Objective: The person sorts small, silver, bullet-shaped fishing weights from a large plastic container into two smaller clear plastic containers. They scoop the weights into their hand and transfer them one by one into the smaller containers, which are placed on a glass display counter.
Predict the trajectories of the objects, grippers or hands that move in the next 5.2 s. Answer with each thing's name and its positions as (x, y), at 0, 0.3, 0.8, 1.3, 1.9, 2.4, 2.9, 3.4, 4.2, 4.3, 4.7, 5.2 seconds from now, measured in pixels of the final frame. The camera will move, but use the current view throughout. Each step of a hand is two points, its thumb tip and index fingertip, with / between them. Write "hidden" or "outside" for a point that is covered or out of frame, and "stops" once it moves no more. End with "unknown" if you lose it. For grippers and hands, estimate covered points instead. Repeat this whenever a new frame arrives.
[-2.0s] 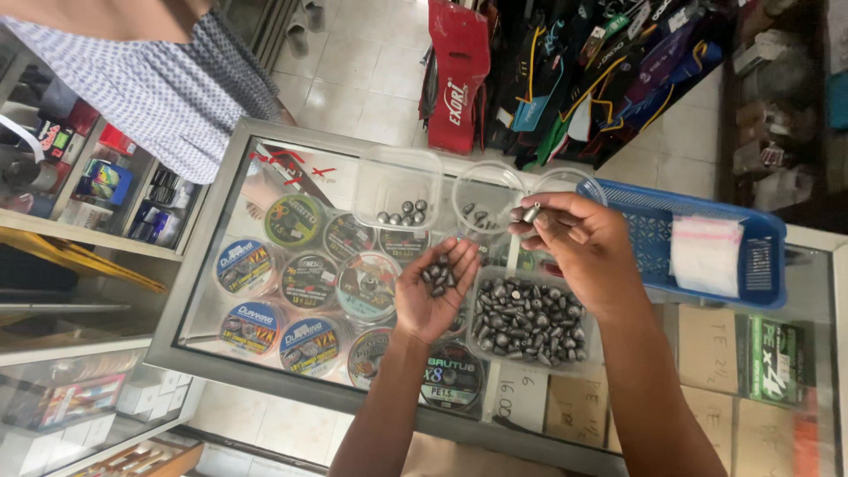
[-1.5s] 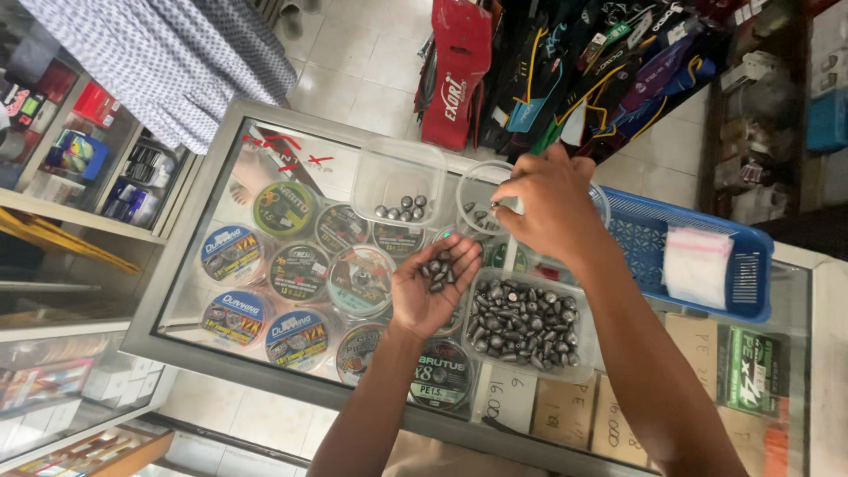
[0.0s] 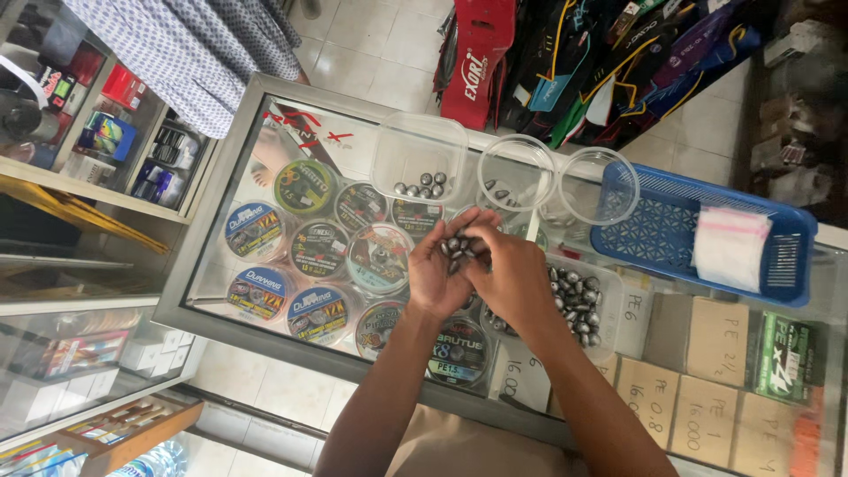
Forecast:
bullet-shaped silver fishing weight: hidden (492, 244) (528, 234) (526, 179) (503, 186) hidden hidden hidden hidden hidden hidden hidden
bullet-shaped silver fishing weight: hidden hidden hidden hidden hidden hidden hidden (475, 251) (547, 185) (541, 178) (512, 185) hidden
right hand: (468, 261)/(464, 234) (495, 252)/(489, 223) (532, 242)/(536, 225) (542, 184)/(528, 174) (512, 181)/(505, 181) (468, 252)/(451, 231) (473, 271)/(464, 233) (481, 254)/(473, 242) (562, 191)/(562, 176) (548, 181)/(545, 165) (523, 186)/(513, 187) (520, 180)/(516, 178)

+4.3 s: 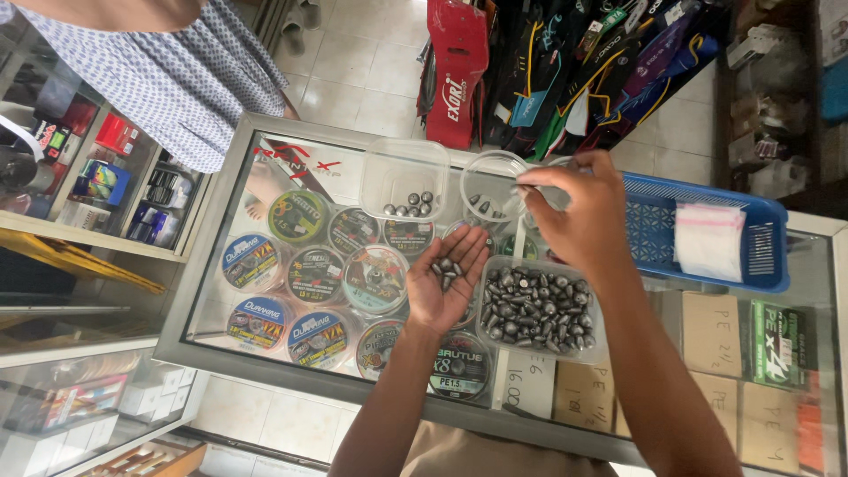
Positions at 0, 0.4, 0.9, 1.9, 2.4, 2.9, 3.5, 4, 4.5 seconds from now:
bullet-shaped silver fishing weight: (517, 188) (493, 197) hidden hidden hidden hidden hidden hidden hidden
bullet-shaped silver fishing weight: hidden hidden hidden hidden (469, 258) (586, 216) (584, 194) (569, 194) hidden
right hand: (524, 190)/(519, 176) (503, 197)/(494, 199) (500, 192)/(496, 190) (463, 278)/(455, 262) (479, 257)/(465, 241) (586, 225)/(581, 203) (597, 202)/(576, 192) (580, 201)/(562, 187) (610, 182)/(606, 174)

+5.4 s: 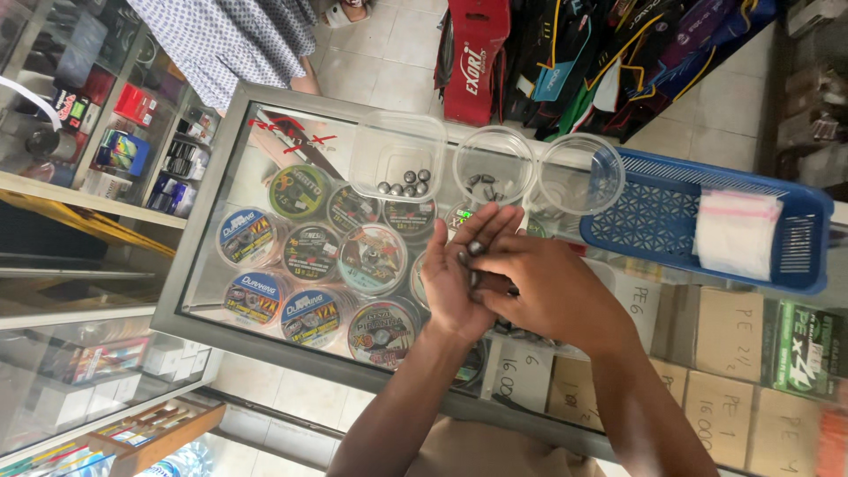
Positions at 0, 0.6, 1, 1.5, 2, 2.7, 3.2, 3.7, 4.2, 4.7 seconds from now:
handful of silver fishing weights: (470, 257) (464, 260) (437, 251) (433, 251) (430, 252) (429, 253) (445, 255) (450, 256) stops
bullet-shaped silver fishing weight: (473, 277) (498, 246) (527, 197) (493, 175) hidden hidden hidden hidden hidden hidden
bullet-shaped silver fishing weight: hidden hidden hidden hidden hidden hidden (448, 271) (501, 255) (600, 176) (577, 175)
left hand: (437, 225)/(493, 208) (446, 231)/(484, 220) (438, 235)/(453, 213) (435, 237)/(446, 217) (432, 238)/(446, 219) (410, 227)/(452, 209) (421, 234)/(473, 213) (433, 238)/(477, 216) (441, 238)/(481, 217) (441, 239)/(481, 217)
right hand: (478, 294)/(471, 275) (508, 263)/(490, 238) (530, 213)/(532, 187) (509, 175)/(503, 179) (487, 166)/(494, 180) (456, 258)/(443, 251) (443, 278)/(447, 259) (507, 265)/(509, 240) (609, 167)/(592, 158) (585, 175)/(573, 168)

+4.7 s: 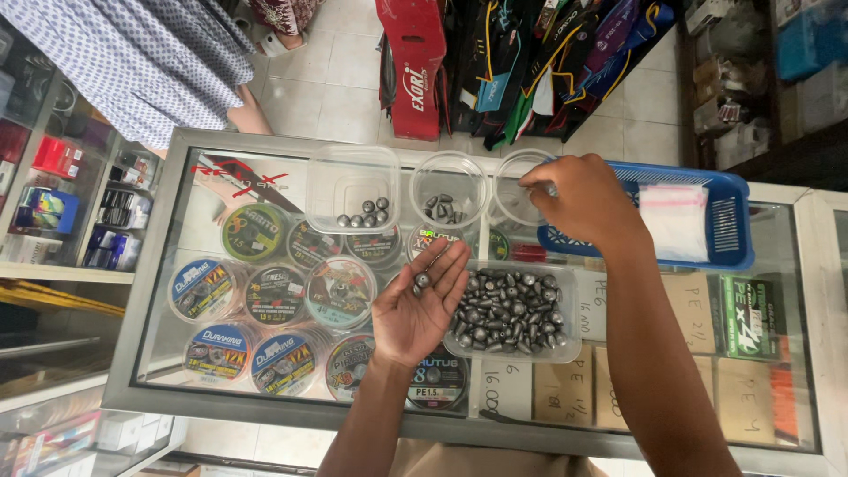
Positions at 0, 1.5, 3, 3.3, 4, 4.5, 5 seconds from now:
round silver fishing weight: (421, 280) (426, 282) (373, 249) (336, 205) hidden hidden hidden
bullet-shaped silver fishing weight: (416, 289) (421, 293) (374, 284) (367, 285) (376, 283) (442, 273) (533, 260)
left hand: (406, 268)/(442, 240) (397, 266)/(450, 240) (355, 264)/(375, 247) (348, 266)/(368, 251) (349, 265)/(372, 257) (395, 269)/(469, 238) (391, 282)/(442, 250)
right hand: (534, 188)/(521, 183) (500, 256)/(488, 235) (393, 253)/(368, 235) (353, 215)/(337, 203) (345, 235)/(336, 238) (455, 302)/(443, 273) (527, 276)/(532, 246)

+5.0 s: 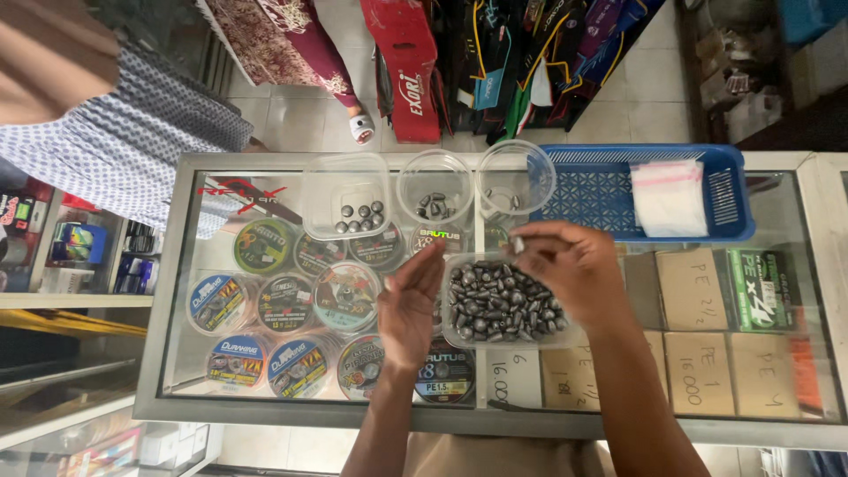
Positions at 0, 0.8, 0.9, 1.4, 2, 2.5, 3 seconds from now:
bullet-shaped silver fishing weight: (517, 245) (523, 180) (522, 181) hidden hidden hidden hidden
left hand: (383, 278)/(431, 243) (449, 273)/(460, 245) (452, 274)/(461, 247) (455, 276)/(458, 246) (448, 276)/(461, 251) (451, 281)/(461, 257) (446, 287)/(455, 259)
right hand: (511, 261)/(515, 232) (531, 185)/(515, 173) (529, 185)/(515, 177) (530, 184)/(524, 172) (514, 320)/(512, 267) (490, 334)/(509, 261) (476, 344)/(487, 271)

